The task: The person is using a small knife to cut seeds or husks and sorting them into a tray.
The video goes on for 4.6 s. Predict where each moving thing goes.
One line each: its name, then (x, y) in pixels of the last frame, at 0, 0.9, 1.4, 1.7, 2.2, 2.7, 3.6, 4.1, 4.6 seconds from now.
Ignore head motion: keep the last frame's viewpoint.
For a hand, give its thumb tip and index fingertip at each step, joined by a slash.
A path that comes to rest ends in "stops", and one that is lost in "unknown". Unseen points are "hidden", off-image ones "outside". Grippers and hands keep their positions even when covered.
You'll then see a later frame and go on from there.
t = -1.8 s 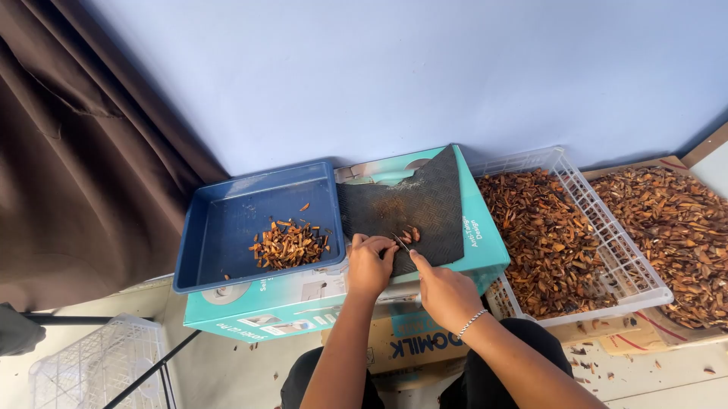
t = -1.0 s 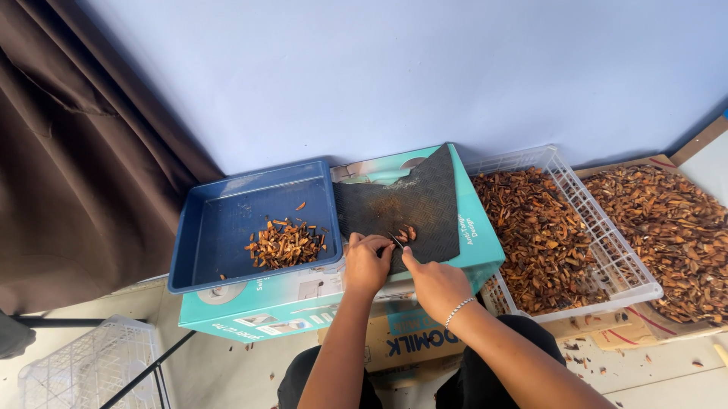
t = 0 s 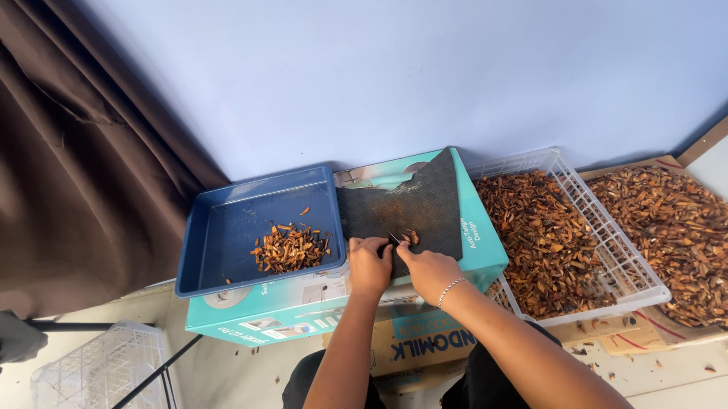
small green-handled knife: (397, 242) (402, 245) (401, 249) (408, 254) (419, 256) (407, 254) (399, 249) (395, 247) (392, 246)
right hand: (423, 266)/(403, 245) (426, 274)/(407, 247) (418, 288)/(408, 253) (426, 278)/(416, 258) (429, 270)/(423, 255) (424, 276)/(413, 258) (416, 271)/(405, 252) (416, 278)/(400, 247) (415, 278)/(398, 246)

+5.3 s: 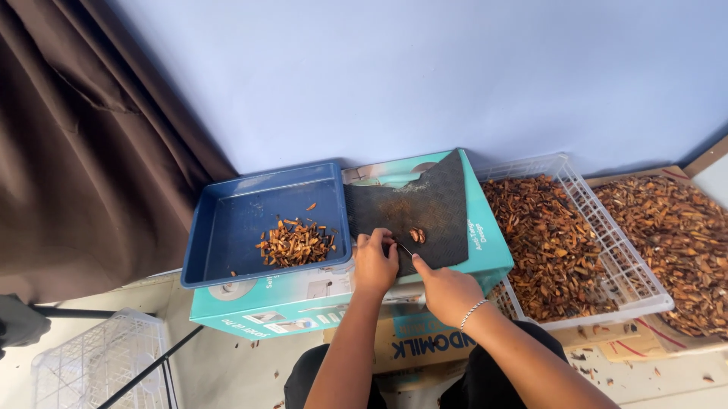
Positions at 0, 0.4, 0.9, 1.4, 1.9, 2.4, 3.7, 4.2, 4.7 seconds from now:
small green-handled knife: (409, 253) (445, 258) (435, 256) (437, 255) (438, 248) (427, 257) (420, 255) (420, 255) (415, 251)
left hand: (393, 248)/(391, 238) (395, 246)/(392, 242) (400, 248)/(397, 243) (402, 249)/(399, 237) (404, 249)/(403, 234) (404, 249)/(404, 234) (400, 252)/(404, 247) stops
right hand: (433, 282)/(418, 257) (456, 273)/(453, 259) (446, 271)/(442, 267) (451, 273)/(448, 262) (450, 266)/(445, 260) (443, 272)/(435, 265) (431, 271)/(436, 266) (436, 277)/(437, 262) (431, 271)/(432, 268)

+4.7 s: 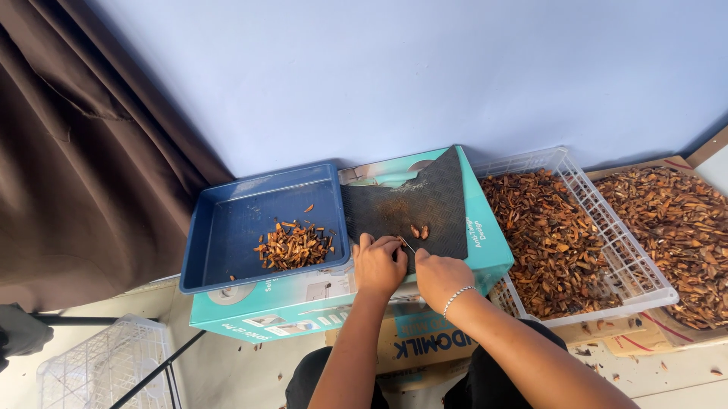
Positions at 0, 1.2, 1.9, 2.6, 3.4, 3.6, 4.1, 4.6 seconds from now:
small green-handled knife: (412, 249) (414, 248) (453, 245) (457, 232) (457, 234) (457, 235) (451, 241) (431, 249)
left hand: (398, 251)/(400, 247) (398, 252)/(400, 247) (399, 251)/(404, 241) (399, 246)/(403, 233) (409, 246)/(411, 235) (404, 248)/(406, 236) (409, 255)/(408, 241) (408, 254)/(408, 245)
right hand: (428, 268)/(429, 265) (431, 265)/(430, 259) (459, 255)/(461, 264) (466, 241)/(467, 256) (465, 243)/(467, 258) (464, 244)/(466, 259) (459, 250)/(463, 261) (439, 256)/(447, 266)

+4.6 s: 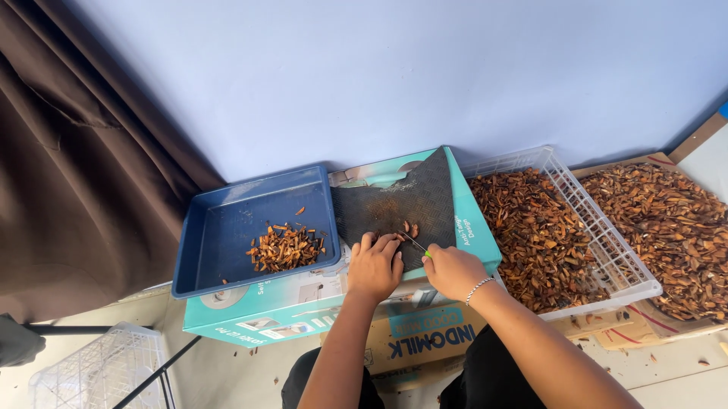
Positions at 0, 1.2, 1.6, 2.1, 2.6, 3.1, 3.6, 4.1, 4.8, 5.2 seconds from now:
small green-handled knife: (421, 249) (410, 243) (411, 245) (418, 252) (455, 228) stops
handful of brown husk pieces: (406, 232) (408, 234) (408, 235) (408, 232) (409, 229) (410, 229) (374, 238) (386, 238) (389, 246) (391, 251)
left hand: (398, 254)/(398, 245) (398, 255)/(400, 244) (398, 256)/(400, 246) (397, 255)/(400, 245) (397, 255)/(401, 234) (380, 252)/(379, 247) (422, 239)/(416, 232) (390, 236)/(392, 233) (391, 248)/(398, 237) (394, 254)/(397, 249)
right hand: (428, 256)/(437, 265) (429, 263)/(431, 259) (431, 264)/(430, 259) (436, 267)/(439, 263) (463, 239)/(466, 241) (461, 239)/(462, 254) (458, 242)/(461, 258) stops

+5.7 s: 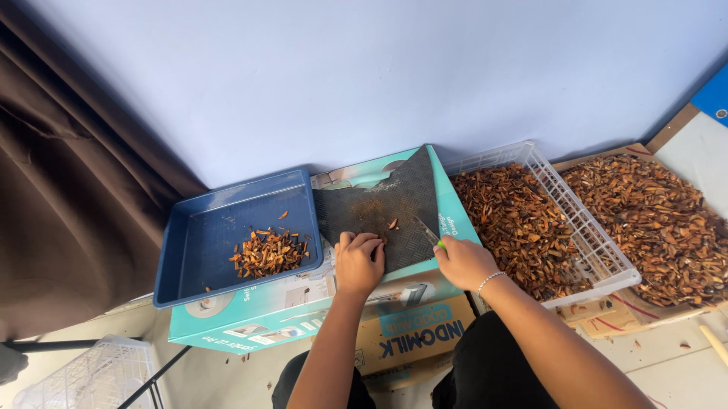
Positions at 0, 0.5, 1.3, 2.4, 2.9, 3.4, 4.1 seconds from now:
small green-handled knife: (433, 239) (402, 251) (395, 246) (418, 231) (417, 221) (423, 229) (423, 229)
left hand: (381, 246)/(381, 244) (383, 250)/(384, 244) (382, 252)/(384, 247) (367, 252)/(358, 238) (376, 247)/(368, 231) (390, 248)/(383, 231) (372, 247)/(372, 235)
right hand: (442, 245)/(445, 258) (410, 259)/(417, 270) (408, 267)/(415, 265) (424, 245)/(432, 247) (425, 233)/(428, 224) (439, 225)/(447, 225) (442, 243)/(447, 249)

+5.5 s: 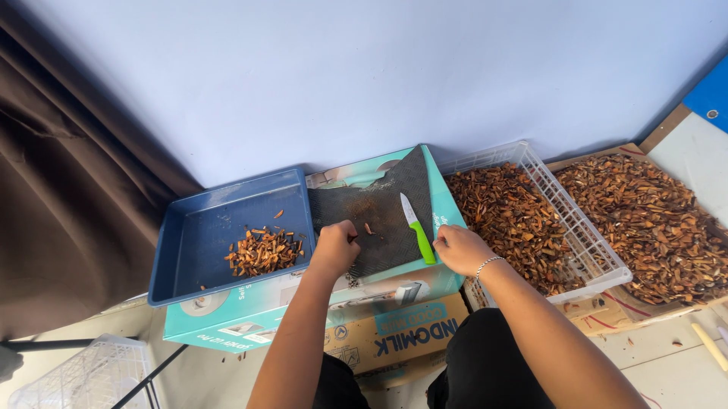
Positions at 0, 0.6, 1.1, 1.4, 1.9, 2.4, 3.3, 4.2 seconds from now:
handful of brown husk pieces: (350, 236) (289, 243) hidden hidden hidden hidden hidden hidden
left hand: (351, 245)/(355, 237) (280, 236)/(281, 229) (355, 252)/(358, 241) (354, 241)/(358, 231) (364, 231)/(365, 227) (362, 237)/(362, 220) (286, 221)/(293, 217) (353, 245)/(354, 245)

